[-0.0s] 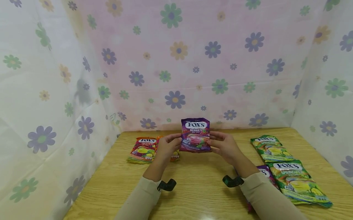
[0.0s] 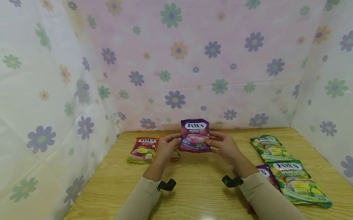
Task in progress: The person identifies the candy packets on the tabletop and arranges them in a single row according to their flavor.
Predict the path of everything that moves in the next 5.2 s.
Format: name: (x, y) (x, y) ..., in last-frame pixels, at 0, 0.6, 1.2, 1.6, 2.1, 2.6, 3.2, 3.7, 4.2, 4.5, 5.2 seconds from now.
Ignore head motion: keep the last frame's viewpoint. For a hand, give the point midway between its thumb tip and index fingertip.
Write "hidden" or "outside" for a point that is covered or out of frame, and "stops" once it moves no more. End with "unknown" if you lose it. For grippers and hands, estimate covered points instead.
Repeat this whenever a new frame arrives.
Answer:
purple Fox's Berries candy packet: (195, 136) (192, 142) (192, 146) stops
left hand: (177, 136) (175, 142) (176, 145) (176, 145) (175, 145) (175, 145) (176, 145) (190, 148) (209, 163) (219, 172) (234, 182)
right hand: (205, 136) (201, 143) (200, 147) (200, 148) (200, 147) (198, 148) (199, 147) (206, 147) (230, 151) (246, 156) (269, 170)

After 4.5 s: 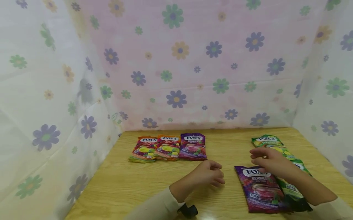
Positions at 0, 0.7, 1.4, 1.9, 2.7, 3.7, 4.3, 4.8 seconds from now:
purple Fox's Berries candy packet: (260, 188) (260, 188) (261, 191) (263, 190) (261, 187) (255, 168) (242, 149) (232, 136)
left hand: (220, 171) (235, 181) (238, 184) (237, 184) (238, 182) (230, 161) (222, 144) (213, 133)
right hand: (247, 155) (270, 169) (262, 172) (262, 174) (260, 170) (255, 154) (248, 138) (238, 129)

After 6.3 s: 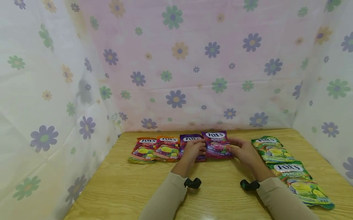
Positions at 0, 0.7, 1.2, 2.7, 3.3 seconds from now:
left hand: (202, 141) (201, 144) (201, 144) (201, 140) (218, 134)
right hand: (224, 142) (224, 147) (223, 148) (224, 144) (247, 134)

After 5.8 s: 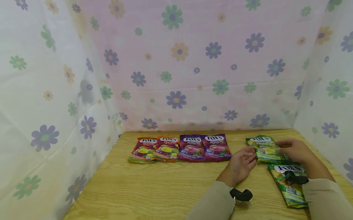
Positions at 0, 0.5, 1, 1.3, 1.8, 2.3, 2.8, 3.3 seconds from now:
green Fox's candy packet: (266, 149) (260, 144) (251, 144) (247, 145) (245, 147) stops
left hand: (249, 149) (245, 147) (237, 147) (233, 149) (230, 148) (230, 149) stops
right hand: (273, 146) (266, 142) (255, 142) (252, 143) (248, 145) (249, 147) stops

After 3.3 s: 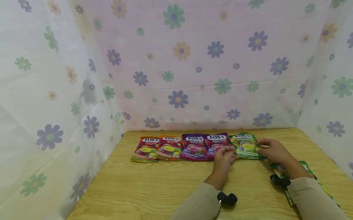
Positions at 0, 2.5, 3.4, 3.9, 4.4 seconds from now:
green Fox's candy packet: (292, 183) (305, 182) (300, 159) (290, 145) (280, 138)
left hand: (232, 151) (282, 181) (279, 164) (272, 154) (266, 146)

